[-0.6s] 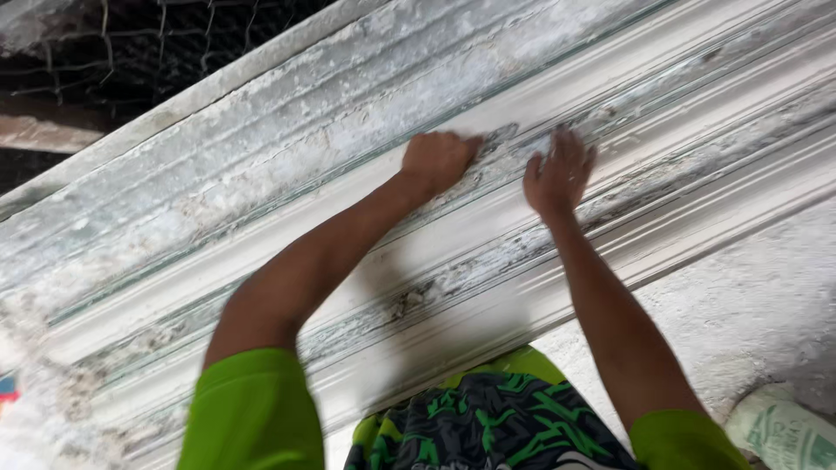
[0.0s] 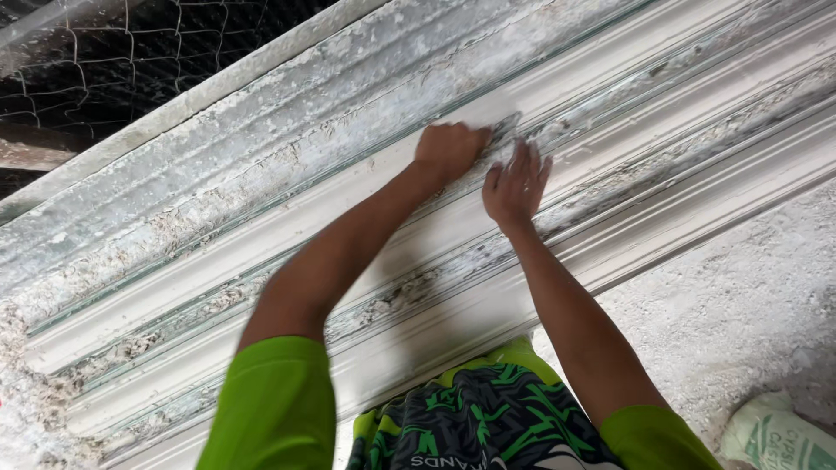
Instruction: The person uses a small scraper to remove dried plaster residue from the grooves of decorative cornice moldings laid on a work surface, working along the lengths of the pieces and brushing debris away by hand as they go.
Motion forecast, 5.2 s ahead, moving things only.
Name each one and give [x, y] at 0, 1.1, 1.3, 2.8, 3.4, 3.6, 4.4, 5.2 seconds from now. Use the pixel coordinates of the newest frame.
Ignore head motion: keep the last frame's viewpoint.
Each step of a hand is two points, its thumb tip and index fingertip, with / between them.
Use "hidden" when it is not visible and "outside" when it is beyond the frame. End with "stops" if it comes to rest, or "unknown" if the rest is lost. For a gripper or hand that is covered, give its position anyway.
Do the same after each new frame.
small metal scraper: [499, 128] [395, 211] [517, 144] [558, 105] [583, 91] [631, 66] [656, 52] [721, 19]
left hand: [477, 141]/[482, 135] [371, 231]/[392, 204] [508, 155]/[503, 141] [550, 117]/[542, 107] [584, 104]/[576, 94] [620, 80]/[612, 70] [639, 66]/[648, 49] [702, 29]/[718, 10]
right hand: [496, 163]/[520, 135] [637, 97]/[649, 79] [637, 90]/[648, 72] [736, 44]/[739, 32] [771, 27]/[773, 8] [773, 27]/[773, 10] [781, 27]/[779, 13] [785, 19]/[786, 14]

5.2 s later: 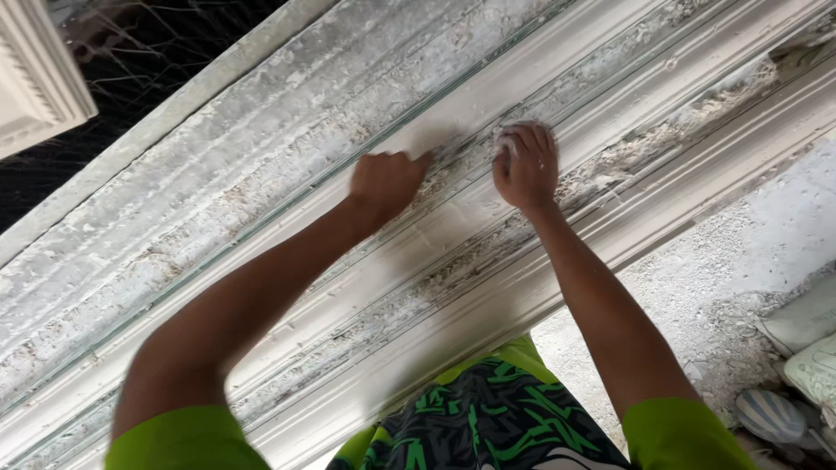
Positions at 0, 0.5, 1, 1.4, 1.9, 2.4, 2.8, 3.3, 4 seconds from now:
small metal scraper: [439, 154] [476, 120] [492, 120] [504, 141] [389, 295] outside outside outside outside
left hand: [419, 168]/[438, 143] [446, 153]/[458, 126] [464, 156]/[483, 124] [503, 173]/[490, 144] [417, 315]/[398, 309] outside outside outside outside
right hand: [503, 147]/[505, 140] [489, 159]/[493, 152] [611, 55]/[616, 45] [619, 55]/[620, 40] [490, 144]/[485, 135] [371, 384]/[388, 380] outside outside outside

